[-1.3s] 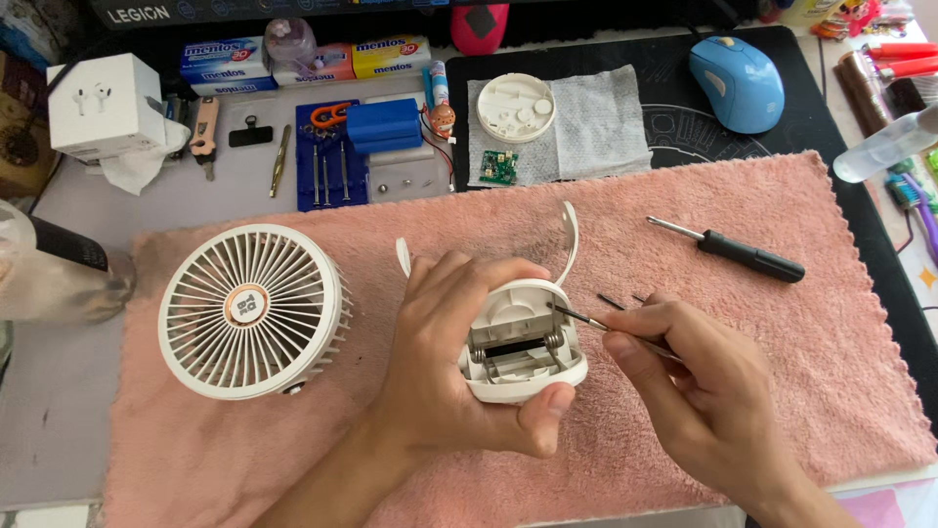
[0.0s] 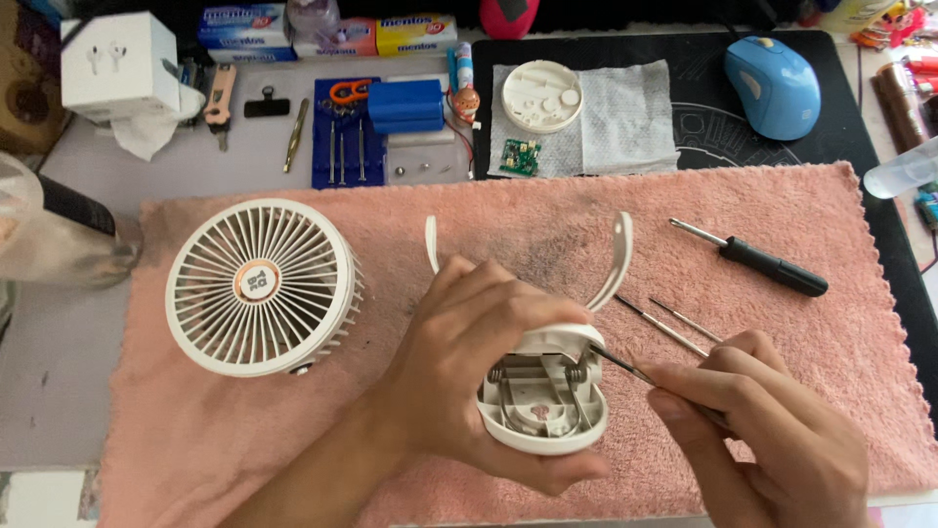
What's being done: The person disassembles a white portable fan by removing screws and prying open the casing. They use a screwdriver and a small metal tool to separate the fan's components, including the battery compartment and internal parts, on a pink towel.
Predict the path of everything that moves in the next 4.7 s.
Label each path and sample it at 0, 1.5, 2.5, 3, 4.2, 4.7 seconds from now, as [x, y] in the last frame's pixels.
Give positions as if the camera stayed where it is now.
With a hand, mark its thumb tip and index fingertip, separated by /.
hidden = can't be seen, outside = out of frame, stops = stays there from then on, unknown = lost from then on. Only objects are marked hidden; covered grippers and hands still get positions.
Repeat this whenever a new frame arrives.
white fan clip base with curved bracket: [541, 381] [529, 344] [529, 362] [534, 357] [531, 358] [534, 366]
thin silver precision screwdriver: [660, 387] [647, 343] [638, 335] [656, 351] [630, 360] [616, 360]
left hand: [608, 485]/[580, 327] [589, 446]/[564, 289] [584, 459]/[571, 313] [592, 444]/[573, 303] [587, 439]/[570, 313] [586, 448]/[578, 321]
right hand: [646, 398]/[647, 381] [635, 352]/[634, 335] [649, 345]/[633, 331] [665, 360]/[659, 346] [610, 370]/[607, 370] [617, 378]/[613, 372]

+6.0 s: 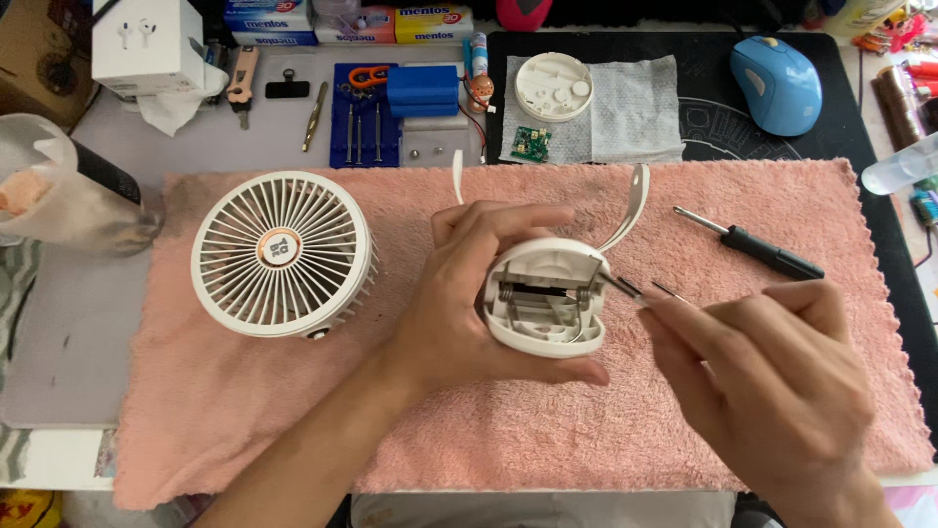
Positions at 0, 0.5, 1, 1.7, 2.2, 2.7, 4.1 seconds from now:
white fan clip base with curved bracket: [547, 295] [574, 260] [615, 283] [600, 283] [602, 299] [603, 321] [612, 330]
thin silver precision screwdriver: [660, 311] [686, 264] [681, 266] [647, 261] [663, 265] [650, 320] [682, 303]
left hand: [587, 397]/[562, 226] [617, 349]/[580, 191] [657, 373]/[645, 247] [640, 365]/[628, 244] [628, 385]/[623, 252] [632, 389]/[608, 263] [633, 402]/[637, 269]
right hand: [646, 319]/[656, 314] [684, 265]/[668, 254] [677, 276]/[668, 258] [650, 274]/[671, 284] [675, 286]/[701, 294] [676, 332]/[660, 316] [689, 322]/[698, 297]

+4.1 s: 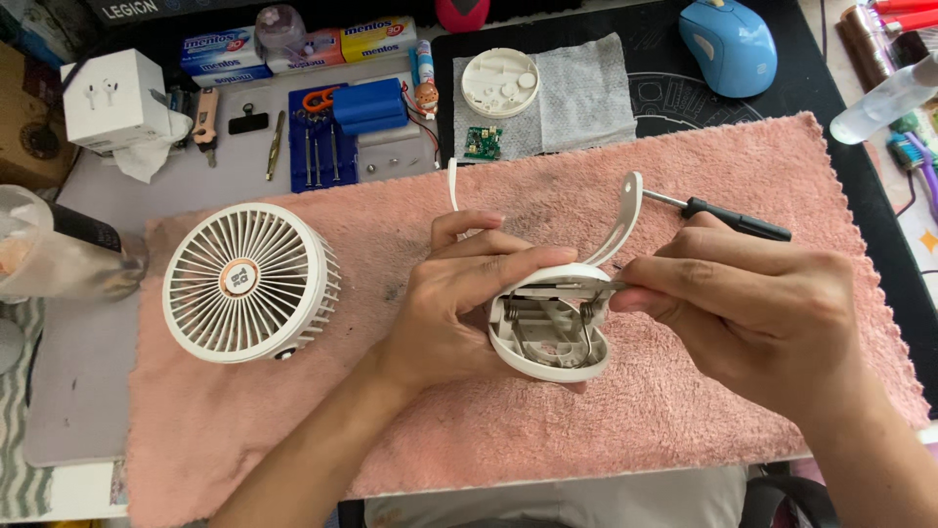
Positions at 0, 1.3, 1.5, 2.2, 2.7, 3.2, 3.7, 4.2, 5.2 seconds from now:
white fan clip base with curved bracket: [551, 318] [531, 288] [529, 290] [532, 320] [529, 325] [521, 314] [524, 314] [492, 284] [485, 294]
thin silver precision screwdriver: [608, 285] [694, 384] [733, 347] [617, 321] [609, 336] [602, 345] [623, 351] [617, 359] [565, 258]
left hand: [583, 386]/[565, 256] [549, 365]/[546, 292] [546, 371]/[542, 301] [541, 380]/[515, 274] [532, 373]/[507, 284] [524, 369]/[498, 269] [515, 390]/[450, 264] [538, 426]/[395, 251] [514, 372]/[485, 244]
right hand: [616, 303]/[622, 277] [685, 408]/[730, 425] [695, 385]/[741, 384] [549, 406]/[545, 268] [539, 389]/[535, 287] [527, 389]/[539, 283] [540, 394]/[575, 285] [504, 390]/[559, 282] [552, 273]/[543, 253]

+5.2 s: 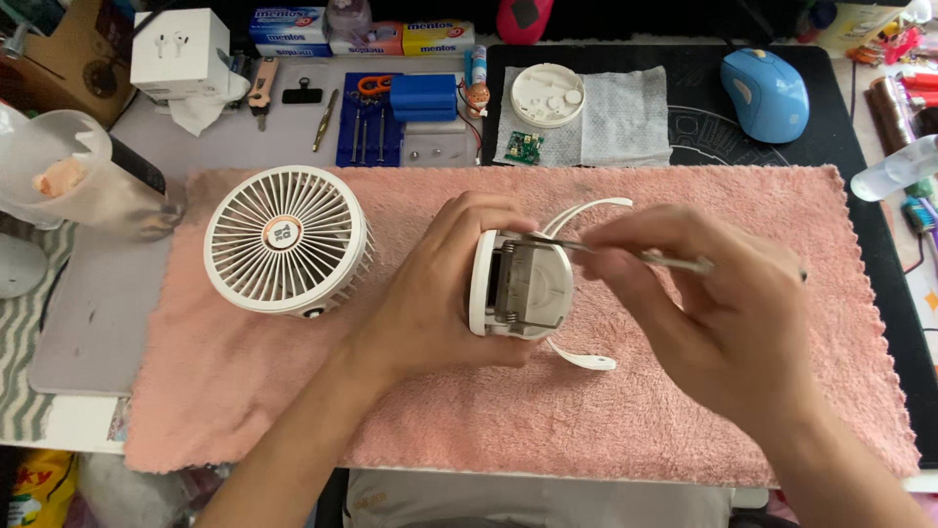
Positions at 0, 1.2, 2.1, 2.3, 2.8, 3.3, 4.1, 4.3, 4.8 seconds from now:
white fan clip base with curved bracket: [523, 285] [513, 294] [573, 300] [591, 320] [583, 333] [605, 324] [584, 347] [575, 350] [555, 340]
thin silver precision screwdriver: [616, 254] [558, 209] [688, 231] [702, 242] [675, 223] [673, 238] [670, 266] [644, 260] [640, 256]
left hand: [539, 364]/[532, 236] [531, 370]/[519, 244] [552, 376]/[637, 225] [588, 410]/[644, 264] [589, 400]/[626, 268] [606, 400]/[639, 238] [595, 416]/[640, 260] [594, 414]/[632, 249] [570, 395]/[586, 228]
right hand: [602, 266]/[594, 247] [542, 215]/[537, 229] [668, 229]/[651, 254] [683, 232]/[654, 259] [664, 218]/[647, 253] [695, 215]/[678, 237] [641, 235]/[654, 291] [617, 240]/[637, 280] [636, 230]/[637, 262]

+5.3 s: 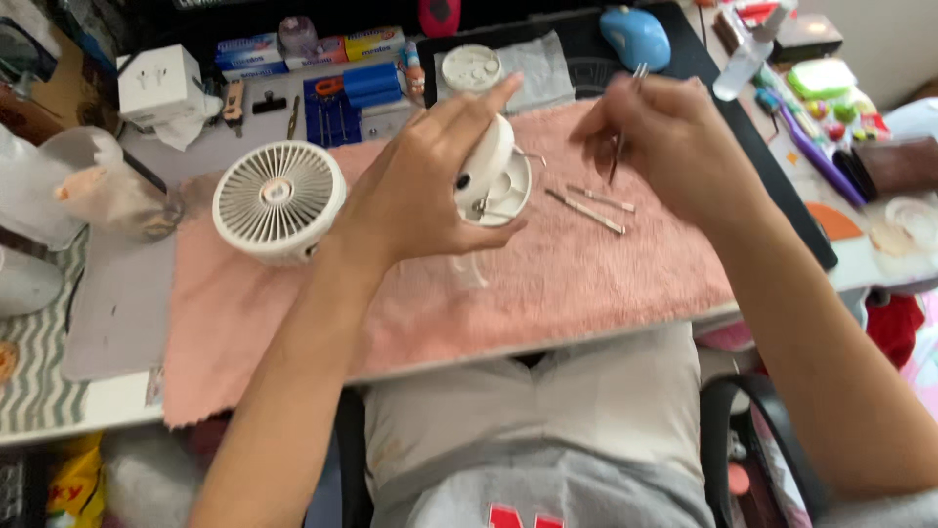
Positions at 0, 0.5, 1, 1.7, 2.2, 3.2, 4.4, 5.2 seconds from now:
white fan clip base with curved bracket: [492, 176] [503, 173] [504, 164] [471, 139] [473, 172] [474, 196] [469, 190] [468, 208]
thin silver precision screwdriver: [624, 126] [554, 144] [572, 177] [557, 117] [574, 95] [532, 143] [528, 168] [514, 125]
left hand: [529, 234]/[516, 81] [500, 238]/[540, 82] [510, 232]/[539, 73] [508, 175]/[489, 109] [500, 198]/[494, 152] [485, 185]/[446, 187] [470, 196]/[421, 188] [478, 210]/[430, 193]
right hand: [609, 90]/[578, 148] [534, 158]/[566, 189] [539, 159]/[586, 193] [512, 149]/[508, 148] [578, 55]/[536, 97] [534, 120]/[521, 155] [538, 162]/[516, 177] [510, 109]/[513, 140]

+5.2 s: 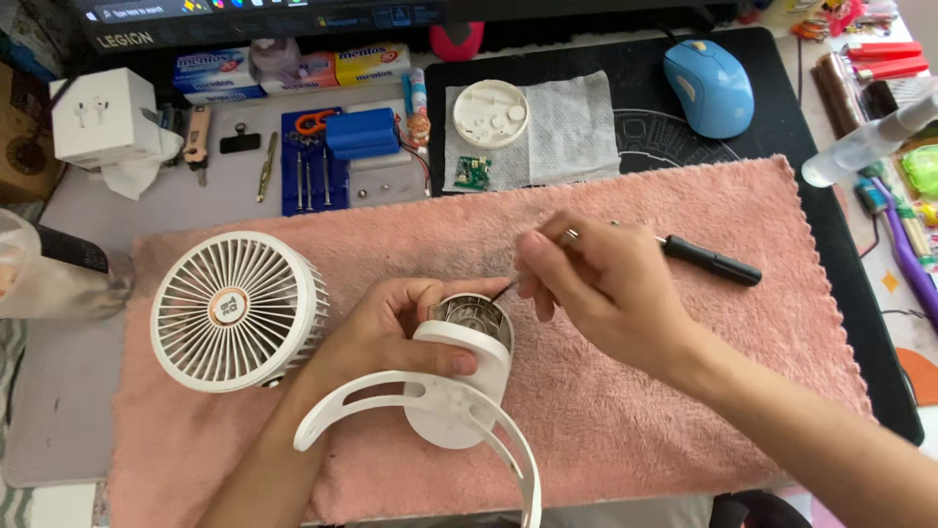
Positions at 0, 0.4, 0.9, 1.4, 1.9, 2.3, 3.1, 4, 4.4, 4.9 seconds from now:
thin silver precision screwdriver: [531, 270] [504, 269] [505, 264] [520, 263] [513, 272] [539, 276] [553, 287] [561, 312] [558, 307] [647, 264]
left hand: [472, 376]/[412, 342] [478, 374]/[416, 343] [484, 377]/[440, 347] [481, 377]/[428, 340] [481, 373]/[429, 335] [484, 370]/[429, 330] [484, 374]/[428, 329] [481, 369]/[427, 330] [483, 372]/[428, 330] [478, 375]/[418, 331]
right hand: [526, 253]/[527, 284] [496, 249]/[506, 286] [498, 251]/[502, 278] [519, 233]/[516, 274] [496, 258]/[514, 291] [537, 249]/[532, 290] [568, 262]/[545, 296] [584, 303]/[547, 316] [584, 302]/[548, 311] [635, 253]/[590, 310]

